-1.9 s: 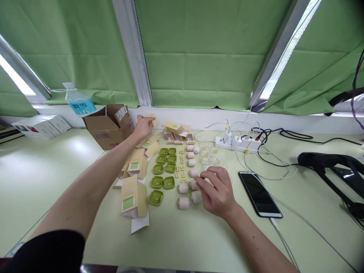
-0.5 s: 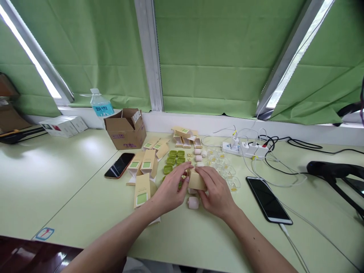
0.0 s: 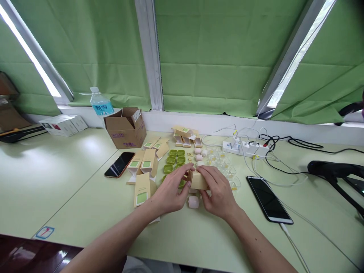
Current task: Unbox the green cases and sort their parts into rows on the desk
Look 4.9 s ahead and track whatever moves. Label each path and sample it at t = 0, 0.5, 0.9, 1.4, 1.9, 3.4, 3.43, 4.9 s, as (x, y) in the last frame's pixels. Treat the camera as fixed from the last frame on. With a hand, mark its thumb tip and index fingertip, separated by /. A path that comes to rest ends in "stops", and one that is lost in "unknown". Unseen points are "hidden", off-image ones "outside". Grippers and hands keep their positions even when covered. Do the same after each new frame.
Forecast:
tan paper carton with green label: (198, 180) (197, 180) (200, 178) (202, 177) (198, 178) (212, 160) (211, 160) (197, 175)
green square case lid: hidden hidden hidden hidden (189, 176) (196, 232) stops
left hand: (189, 183)/(196, 169) (180, 182)/(189, 167) (184, 176)/(188, 178) (187, 177)/(191, 167) (184, 170)/(184, 172) (201, 220)/(206, 213) (203, 214)/(206, 206) (189, 195)/(190, 170)
right hand: (204, 188)/(196, 169) (203, 187)/(195, 170) (203, 184)/(201, 167) (203, 184)/(202, 166) (201, 186)/(198, 167) (221, 167)/(214, 157) (221, 167)/(214, 157) (197, 186)/(200, 165)

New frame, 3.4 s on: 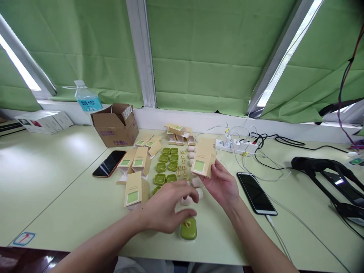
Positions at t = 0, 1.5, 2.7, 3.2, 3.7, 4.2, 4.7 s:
tan paper carton with green label: (203, 158) (188, 172) (195, 166) (201, 163) (197, 162) (192, 164) (192, 167)
left hand: (194, 210)/(198, 203) (181, 192)/(182, 168) (188, 176)/(184, 166) (189, 189)/(187, 170) (184, 175)/(185, 169) (191, 181)/(184, 167) (187, 174)/(182, 176)
right hand: (212, 164)/(206, 154) (189, 183)/(192, 163) (198, 175)/(195, 160) (205, 167)/(197, 162) (198, 171)/(195, 164) (195, 171)/(191, 167) (194, 172)/(192, 166)

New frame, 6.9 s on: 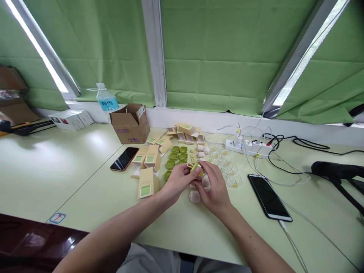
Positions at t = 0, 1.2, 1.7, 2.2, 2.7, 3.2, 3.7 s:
green square case lid: (195, 169) (189, 171) (189, 177) (196, 175) (192, 175) (193, 170) (188, 160)
clear plastic case cover: (199, 174) (225, 193) (223, 190) (221, 187) (218, 183) hidden hidden
pale pink cylinder insert: hidden (195, 174) (194, 178) (195, 178) (197, 178) (207, 169) (209, 202)
left hand: (202, 167)/(201, 170) (190, 165)/(194, 172) (194, 169)/(195, 178) (198, 179)/(201, 166) (193, 175)/(199, 170) (195, 176)/(197, 165) (192, 168)/(189, 155)
right hand: (196, 180)/(200, 161) (222, 197)/(228, 197) (201, 184)/(189, 178) (203, 181)/(198, 173) (200, 182)/(195, 171) (209, 173)/(207, 164) (212, 203)/(207, 197)

